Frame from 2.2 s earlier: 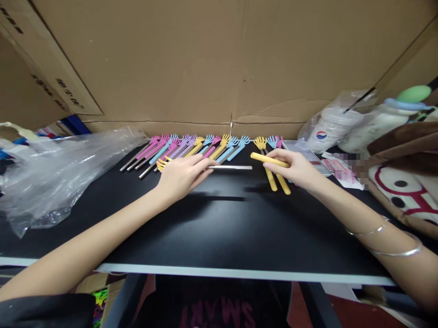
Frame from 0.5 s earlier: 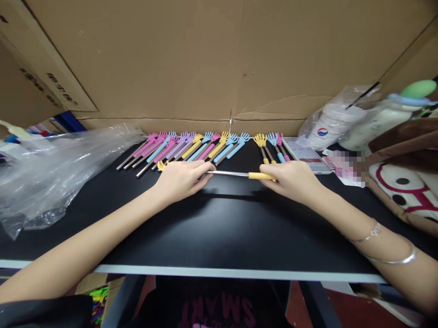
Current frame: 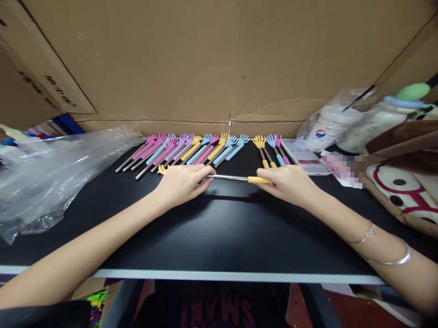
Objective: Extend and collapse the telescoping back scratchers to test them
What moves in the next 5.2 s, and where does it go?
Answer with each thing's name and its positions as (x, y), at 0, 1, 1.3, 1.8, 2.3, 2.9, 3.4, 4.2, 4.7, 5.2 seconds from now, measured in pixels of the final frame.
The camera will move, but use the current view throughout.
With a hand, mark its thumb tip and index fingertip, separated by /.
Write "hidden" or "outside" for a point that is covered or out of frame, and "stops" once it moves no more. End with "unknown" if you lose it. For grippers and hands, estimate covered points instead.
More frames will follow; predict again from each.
left hand: (210, 177)/(210, 175) (212, 178)/(214, 173) (214, 180)/(211, 178) (215, 182)/(213, 184) (214, 179)/(216, 176) (212, 176)/(219, 167) (214, 179)/(220, 171) (215, 184)/(220, 183) (215, 184)/(222, 177) (214, 182)/(220, 174)
right hand: (255, 180)/(266, 183) (252, 183)/(262, 188) (253, 181)/(264, 185) (252, 185)/(262, 182) (252, 179)/(260, 177) (252, 177)/(254, 183) (250, 180)/(255, 191) (249, 184)/(257, 179) (251, 182)/(256, 179) (249, 184)/(251, 184)

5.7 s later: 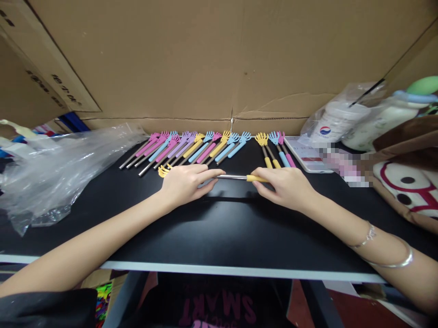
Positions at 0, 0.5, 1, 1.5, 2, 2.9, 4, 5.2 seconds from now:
yellow back scratcher with metal shaft: (214, 176) (214, 174) (214, 173) (212, 167) (212, 170) (212, 177) (211, 170) (213, 179)
yellow handle sleeve: (263, 179) (263, 179) (264, 177) (265, 167) (263, 171) (261, 174) stops
left hand: (215, 178)/(222, 172) (217, 176)/(225, 167) (216, 177)/(222, 170) (211, 170)/(212, 165) (211, 172)/(212, 167) (215, 179)/(215, 182) (210, 172)/(215, 165) (215, 182)/(219, 179)
right hand: (255, 181)/(254, 180) (253, 179)/(255, 183) (253, 178)/(255, 177) (260, 168)/(263, 167) (258, 172)/(260, 173) (255, 176)/(259, 174) (255, 177)/(255, 175) (253, 179)/(255, 173)

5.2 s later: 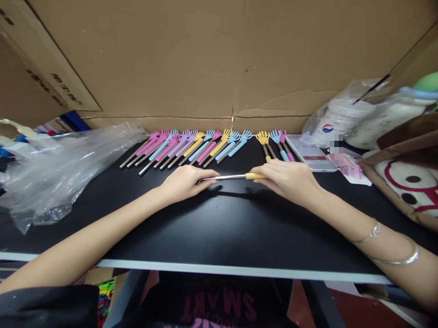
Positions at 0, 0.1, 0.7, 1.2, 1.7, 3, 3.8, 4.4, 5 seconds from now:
left hand: (216, 181)/(220, 178) (215, 179)/(219, 175) (214, 175)/(218, 170) (216, 181)/(220, 174) (218, 184)/(222, 182) (214, 177)/(219, 172) (209, 172)/(200, 171) (208, 171)/(202, 169) (212, 179)/(207, 178)
right hand: (254, 178)/(255, 172) (255, 178)/(255, 172) (252, 180)/(249, 174) (252, 181)/(251, 175) (252, 182)/(251, 175) (253, 180)/(255, 177) (265, 174)/(270, 176) (265, 178)/(268, 178) (266, 175)/(270, 175)

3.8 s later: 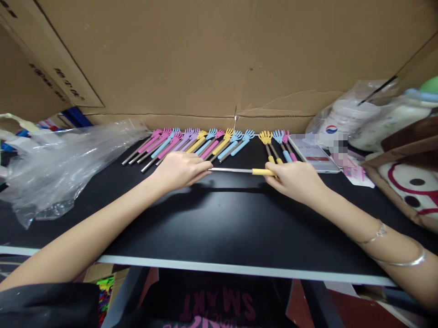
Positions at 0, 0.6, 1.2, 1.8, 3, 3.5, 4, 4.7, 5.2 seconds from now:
left hand: (211, 171)/(203, 170) (211, 170)/(205, 168) (214, 178)/(209, 177) (212, 175)/(209, 174) (218, 179)/(213, 180) (215, 176)/(209, 176) (212, 172)/(206, 169) (216, 179)/(211, 177) (217, 179)/(211, 180)
right hand: (267, 174)/(272, 176) (267, 178)/(270, 178) (268, 175)/(272, 175) (268, 174)/(274, 177) (271, 169)/(277, 171) (268, 170)/(275, 174) (260, 180)/(267, 183) (265, 177)/(271, 180) (268, 172)/(277, 177)

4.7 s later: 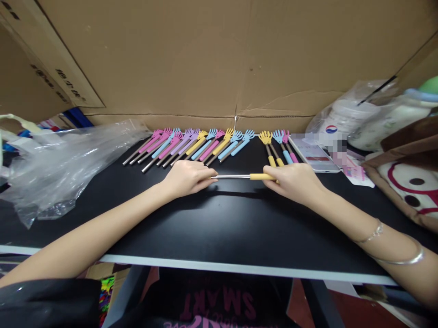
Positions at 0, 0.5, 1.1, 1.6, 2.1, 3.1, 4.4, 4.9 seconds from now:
left hand: (217, 179)/(211, 177) (217, 179)/(211, 180) (215, 170)/(205, 169) (217, 172)/(204, 171) (217, 179)/(207, 181) (216, 175)/(205, 173) (220, 181)/(210, 185) (220, 178)/(208, 177)
right hand: (265, 176)/(271, 179) (268, 172)/(277, 177) (259, 181)/(266, 181) (261, 181)/(264, 181) (264, 180)/(268, 182) (259, 183)/(263, 185) (261, 178)/(268, 181) (257, 182)/(261, 184)

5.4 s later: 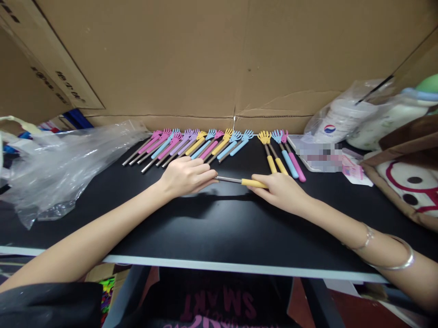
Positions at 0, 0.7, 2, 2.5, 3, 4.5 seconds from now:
yellow handle sleeve: (259, 184) (259, 181) (260, 180) (264, 172) (264, 170) (264, 177)
left hand: (219, 179)/(208, 176) (220, 183)/(209, 186) (222, 177)/(212, 175) (216, 170)/(212, 168) (215, 174)/(204, 170) (217, 175)/(210, 173)
right hand: (250, 187)/(255, 190) (258, 180)/(265, 183) (252, 182)/(259, 183) (261, 172)/(271, 175) (269, 170)/(275, 173) (260, 178)/(265, 180)

